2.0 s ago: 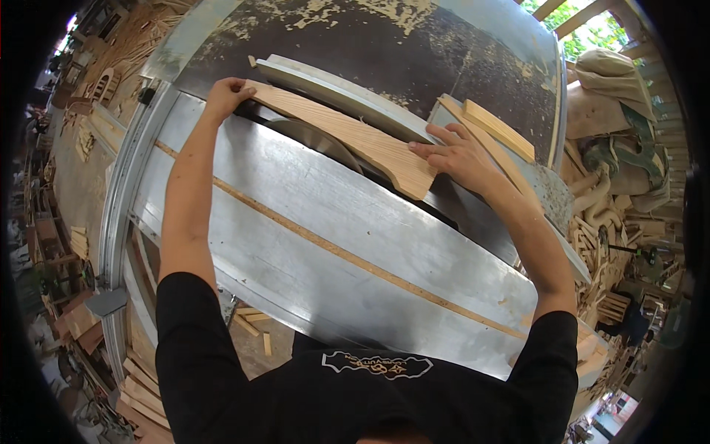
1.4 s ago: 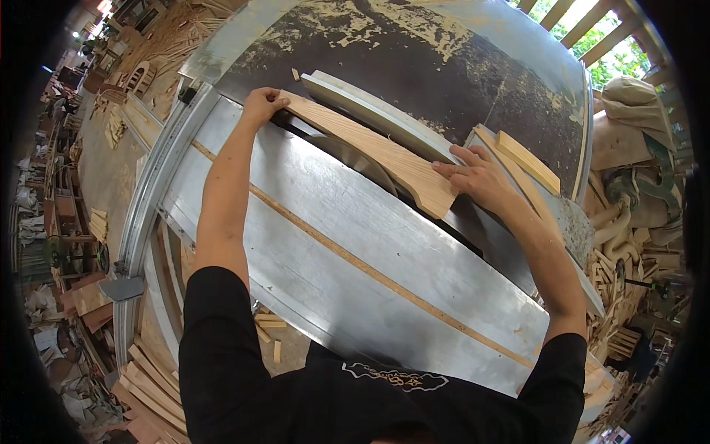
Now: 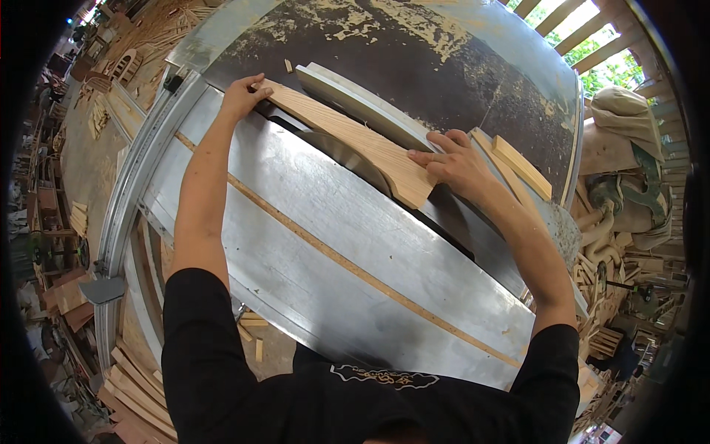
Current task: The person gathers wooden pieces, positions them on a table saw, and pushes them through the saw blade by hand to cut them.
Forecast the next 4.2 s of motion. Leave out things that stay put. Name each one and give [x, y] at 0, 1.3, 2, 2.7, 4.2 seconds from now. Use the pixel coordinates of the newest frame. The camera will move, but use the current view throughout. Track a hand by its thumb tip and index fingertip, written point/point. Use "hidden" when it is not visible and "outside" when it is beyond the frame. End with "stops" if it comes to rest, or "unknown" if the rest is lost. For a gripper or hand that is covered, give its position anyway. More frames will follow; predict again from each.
curved wooden leg: [353, 138] [341, 127] [338, 126] [324, 118] [270, 87]
left hand: [271, 93]/[262, 77] [259, 82]/[259, 70] [255, 96]/[263, 74] [247, 89]/[255, 70] [237, 79]/[249, 68]
right hand: [435, 173]/[440, 176] [419, 158]/[421, 158] [413, 154]/[413, 153] [402, 145]/[399, 143] [337, 100]/[328, 96]

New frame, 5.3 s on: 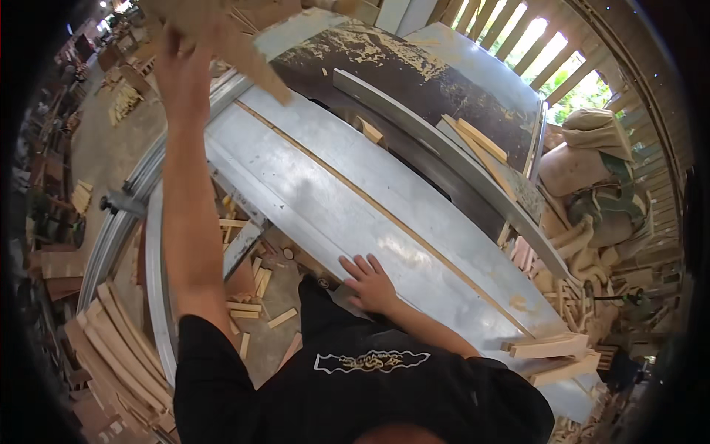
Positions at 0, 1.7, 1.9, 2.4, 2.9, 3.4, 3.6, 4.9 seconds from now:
curved wooden leg: [222, 39] [234, 249] [202, 264] [213, 247] [436, 221] [457, 238] [460, 233] [449, 181]
small wooden offcut: [369, 131] [369, 131] [369, 131] [442, 164] hidden hidden hidden hidden
metal sliding saw table: [383, 216] [433, 255] stops
left hand: [212, 25]/[200, 13] [198, 255]/[204, 225] [169, 268]/[183, 242] [215, 258]/[195, 238] [447, 224]/[431, 204] [458, 226]/[440, 224] [460, 231]/[455, 223] [444, 182]/[417, 170]
right hand: [351, 296]/[352, 285] [413, 284]/[416, 283] [433, 206]/[436, 201] [446, 174]/[449, 172] [446, 311]/[457, 283] [486, 301]/[489, 297] [496, 299]/[499, 298] [499, 235]/[502, 219]

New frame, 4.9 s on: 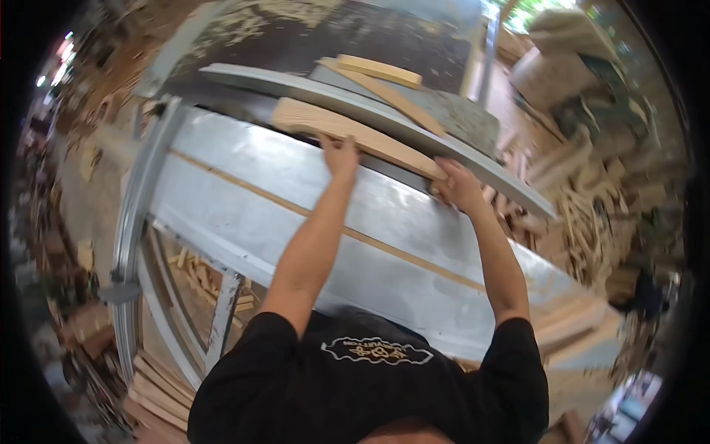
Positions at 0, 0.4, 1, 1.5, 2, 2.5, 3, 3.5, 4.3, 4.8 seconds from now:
curved wooden leg: [361, 135] [367, 140] [353, 136] [350, 135] [347, 130] [342, 130] [346, 135] [338, 130] [328, 124] [324, 123]
left hand: [356, 138]/[326, 133] [351, 138]/[322, 137] [361, 138]/[334, 139] [353, 137]/[325, 135] [349, 133]/[325, 134] [345, 132]/[318, 132] [360, 141]/[345, 143] [356, 140]/[346, 144] [350, 134]/[325, 134] [361, 136]/[330, 136]
right hand: [442, 185]/[443, 164] [456, 189]/[458, 182] [442, 181]/[446, 175] [436, 182]/[441, 176] [430, 179]/[436, 172] [420, 176]/[425, 166] [419, 181]/[429, 179] [415, 178]/[425, 176] [401, 168]/[410, 163] [401, 166]/[411, 161]

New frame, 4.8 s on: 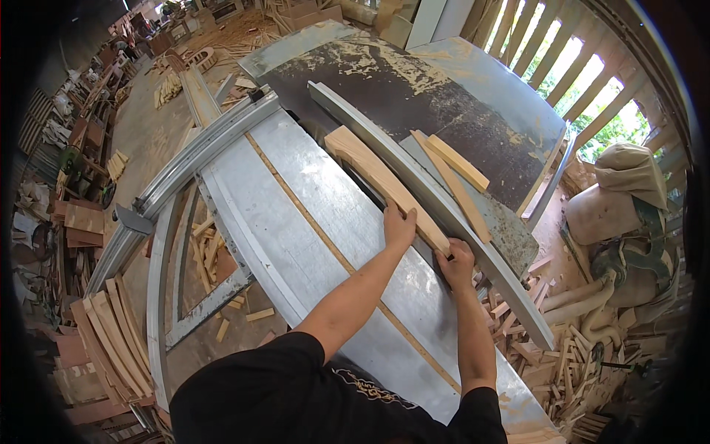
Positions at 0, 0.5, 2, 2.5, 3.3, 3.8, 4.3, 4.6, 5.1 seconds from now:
curved wooden leg: [388, 184] [384, 179] [381, 173] [377, 172] [374, 169] [371, 165] [373, 164] [368, 162] [363, 158]
right hand: [437, 252]/[447, 252] [433, 247]/[441, 241] [429, 240]/[438, 237] [427, 238]/[436, 233] [422, 233]/[430, 229] [420, 231]/[429, 227] [418, 228]/[426, 224] [416, 225]/[423, 221] [414, 217]/[419, 214]

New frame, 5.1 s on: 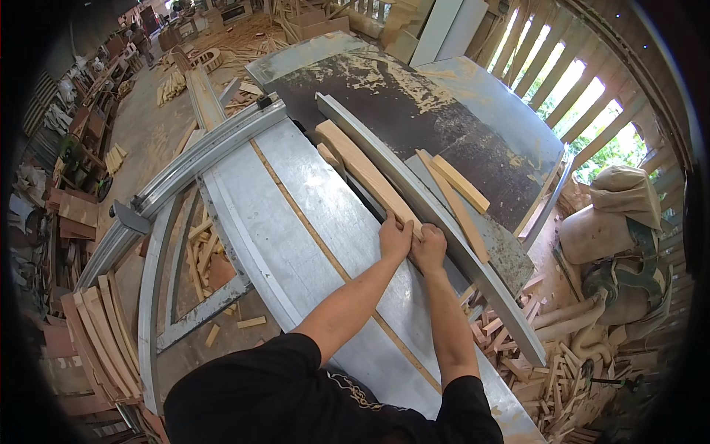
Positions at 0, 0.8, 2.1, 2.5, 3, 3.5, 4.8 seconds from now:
curved wooden leg: [369, 174] [367, 170] [349, 147] [350, 150] [350, 145] [351, 131] hidden
metal sliding saw table: [351, 283] [351, 283] [339, 265] [332, 256] [326, 245] [328, 246] [348, 268]
left hand: [410, 220]/[396, 217] [408, 217]/[388, 207] [281, 247]/[272, 230] [283, 247]/[273, 230] [287, 257]/[276, 234] [289, 256]/[278, 234] [292, 248]/[283, 228]
right hand: [416, 236]/[421, 233] [414, 230]/[418, 230] [385, 200]/[395, 200] [390, 202]/[400, 200] [391, 199]/[402, 193] [405, 168]/[415, 161] unknown

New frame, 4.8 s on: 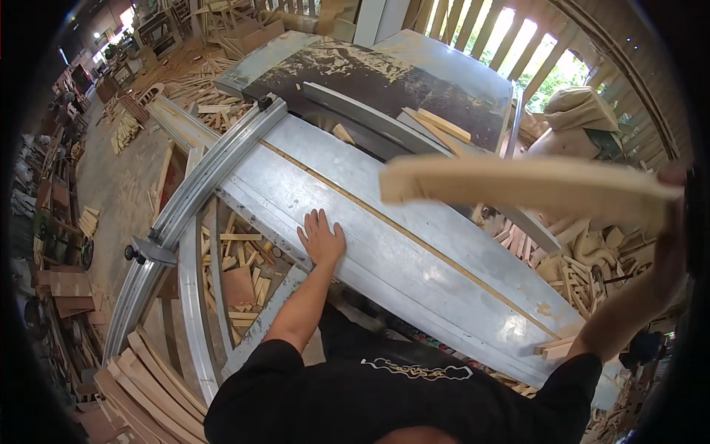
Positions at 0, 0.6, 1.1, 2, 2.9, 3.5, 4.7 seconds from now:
curved wooden leg: hidden [465, 291] [432, 282] [451, 313] [512, 370] [575, 391] [568, 384]
curved wooden leg: [564, 349] [564, 349] [564, 349] [564, 349] [564, 349] [564, 349] [604, 331]
metal sliding saw table: [394, 224] [381, 213] [370, 213] [495, 291] [495, 291] [495, 291] [437, 264]
left hand: [336, 226]/[320, 211] [343, 231]/[328, 214] [344, 227]/[343, 215] [347, 218]/[346, 204] [541, 339]/[564, 333] [481, 330]/[491, 316] [467, 323]/[477, 312]

